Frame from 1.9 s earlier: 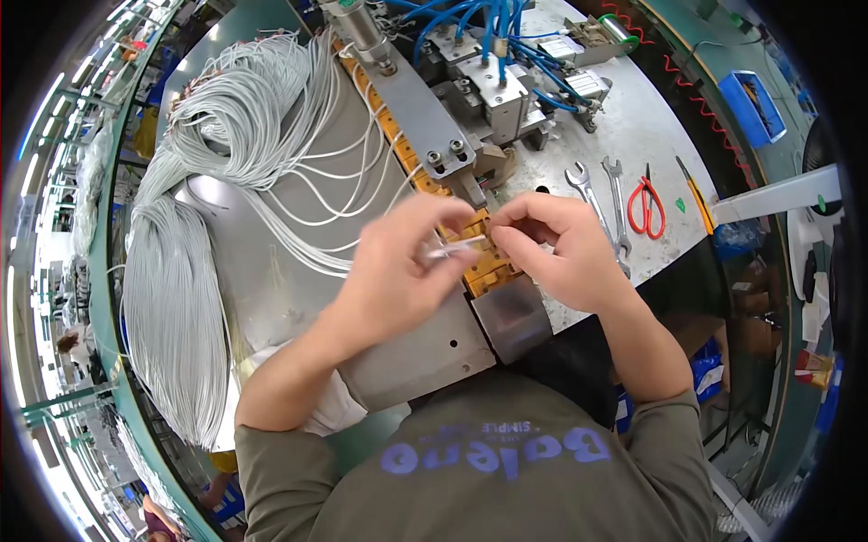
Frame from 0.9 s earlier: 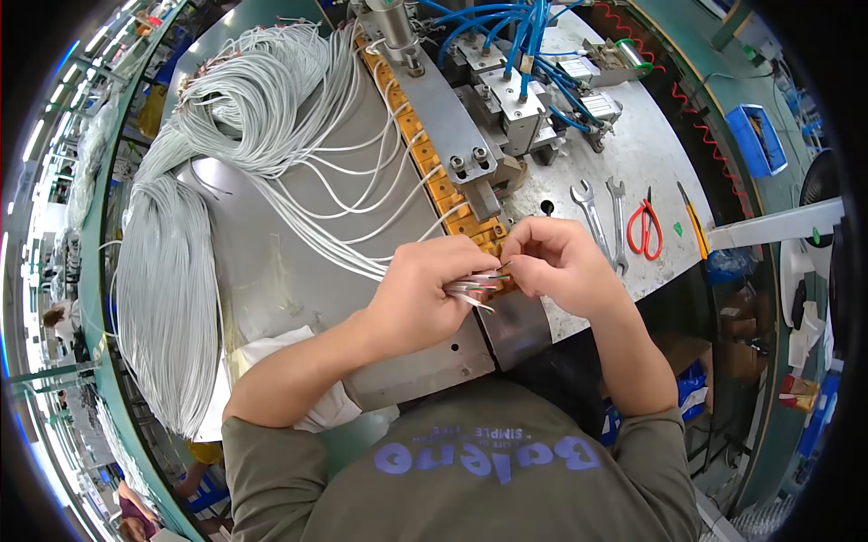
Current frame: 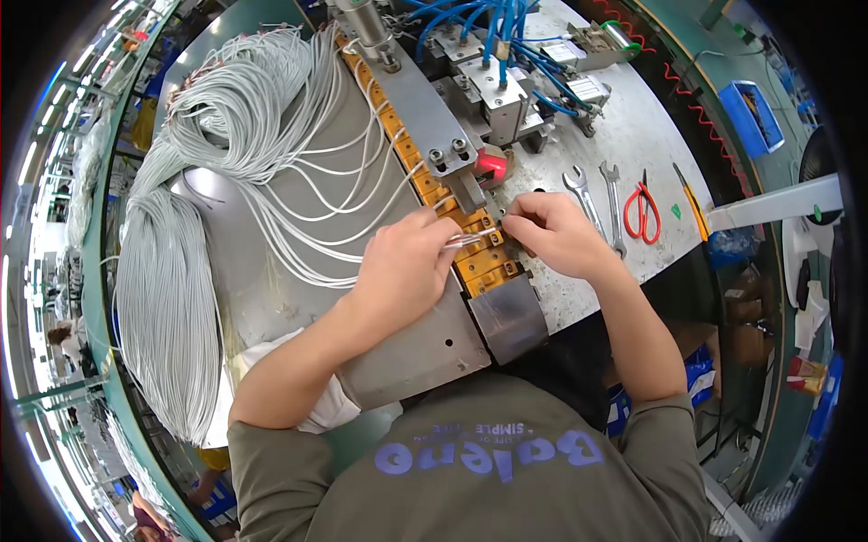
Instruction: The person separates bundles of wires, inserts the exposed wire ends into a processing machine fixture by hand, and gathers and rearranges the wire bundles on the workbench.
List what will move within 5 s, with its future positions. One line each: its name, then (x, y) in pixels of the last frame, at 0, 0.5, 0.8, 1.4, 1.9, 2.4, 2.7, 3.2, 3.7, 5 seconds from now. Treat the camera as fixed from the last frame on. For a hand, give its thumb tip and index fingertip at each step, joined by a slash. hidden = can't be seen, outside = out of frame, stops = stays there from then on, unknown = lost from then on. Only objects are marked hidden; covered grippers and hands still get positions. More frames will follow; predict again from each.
small bunch of white wires: (319, 268) (322, 255) (308, 249) (327, 261) (330, 256) (318, 266) (325, 258) (313, 255) (322, 259) (320, 264)
left hand: (449, 248)/(454, 236) (462, 252)/(468, 239) (447, 229)/(453, 221) (476, 269)/(475, 261) (474, 272)/(481, 267) (457, 252)/(456, 242) (451, 256)/(454, 247) (461, 254)/(472, 243) (472, 261)/(475, 254) (461, 258)/(462, 248)
right hand: (509, 222)/(514, 233) (516, 214)/(517, 223) (501, 237)/(501, 237) (506, 260)/(504, 258) (495, 263)/(502, 263) (513, 227)/(514, 241) (505, 220)/(510, 231) (495, 243)/(494, 243) (500, 248)/(497, 241) (515, 234)/(517, 246)

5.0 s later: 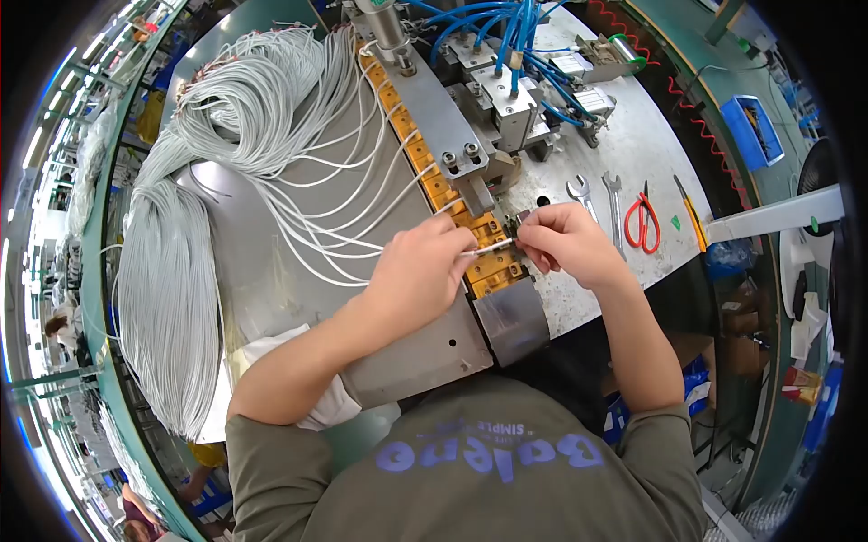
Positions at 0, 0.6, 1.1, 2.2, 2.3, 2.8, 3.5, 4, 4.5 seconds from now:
left hand: (468, 259)/(469, 250) (452, 261)/(464, 249) (467, 252)/(477, 243) (481, 270)/(486, 261) (482, 270)/(488, 263) (477, 278)/(479, 267) (456, 260)/(465, 251) (467, 259)/(484, 223) (481, 262)/(484, 257)
right hand: (520, 238)/(522, 250) (512, 225)/(520, 240) (503, 244)/(503, 242) (508, 257)/(506, 261) (507, 259)/(507, 261) (513, 256)/(516, 264) (512, 224)/(515, 237) (490, 255)/(490, 245) (511, 255)/(511, 257)

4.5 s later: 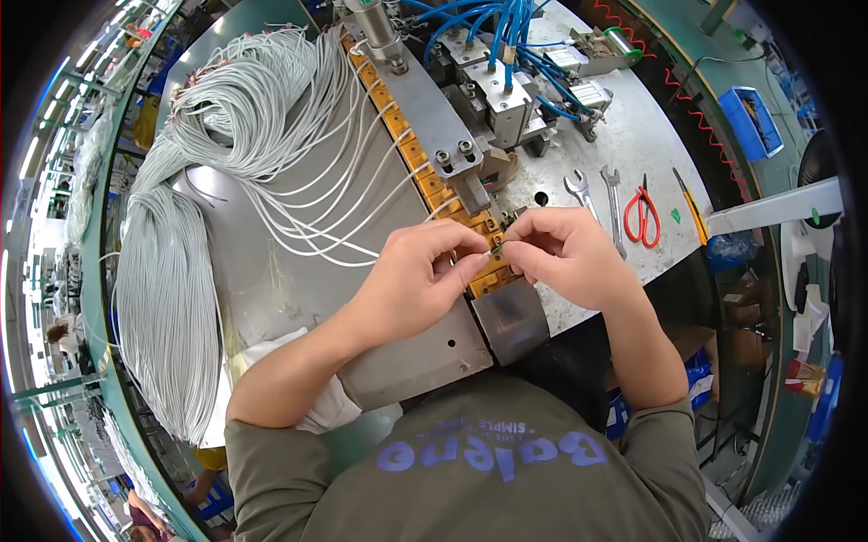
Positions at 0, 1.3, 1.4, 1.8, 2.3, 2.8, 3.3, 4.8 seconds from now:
small bunch of white wires: (330, 252) (330, 245) (336, 243) (292, 247) (267, 209) stops
left hand: (477, 262)/(480, 256) (453, 250)/(454, 242) (452, 262)/(460, 252) (432, 257)/(442, 234) (340, 51)/(335, 47) (339, 34)/(334, 33) (207, 32)/(184, 34) (325, 42)/(324, 37)
right hand: (508, 254)/(508, 256) (512, 222)/(518, 234) (510, 224)/(514, 241) (541, 191)/(547, 206) (458, 331)/(461, 328) (463, 323)/(464, 317) (465, 319)/(468, 314) (465, 324)/(469, 325)

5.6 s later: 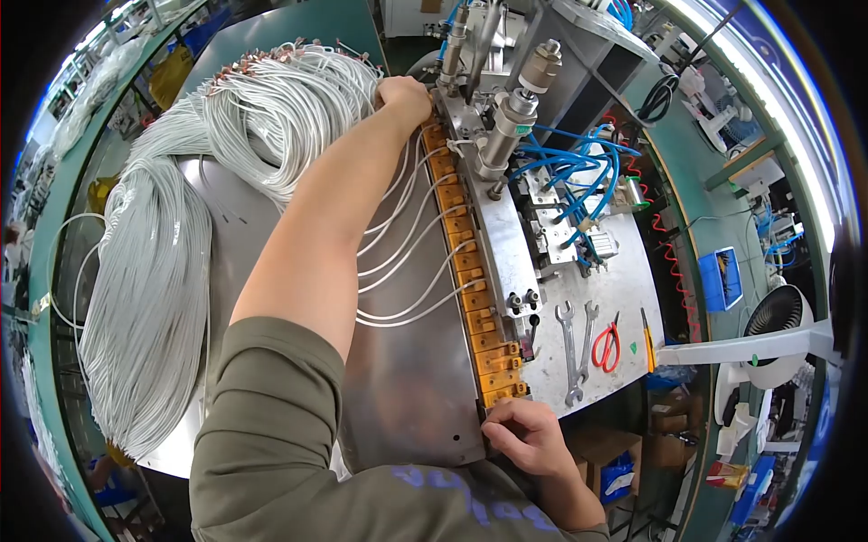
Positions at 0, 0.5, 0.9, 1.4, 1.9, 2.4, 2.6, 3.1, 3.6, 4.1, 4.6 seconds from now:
looped bundle of white wires with copper ends: (296, 119) (284, 112) (308, 132) (297, 125) (305, 107) (310, 102) (287, 100) stops
long bundle of white wires: (147, 291) (147, 291) (147, 291) (147, 291) (147, 291) (147, 291) (147, 291) (121, 281) hidden hidden hidden
left hand: (409, 105)/(410, 100) (401, 102)/(402, 95) (353, 87)/(350, 65) (357, 98)/(351, 63) (347, 69)/(342, 45) (352, 66)/(334, 48) (201, 120)/(185, 122) (149, 199)/(133, 212) unknown
right hand: (487, 430)/(490, 429) (495, 430)/(499, 433) (503, 427)/(505, 432) (584, 312)/(584, 324) (523, 415)/(527, 419) (491, 424)/(493, 427) (494, 424)/(496, 428) (497, 420)/(498, 427) (491, 433)/(494, 436) unknown

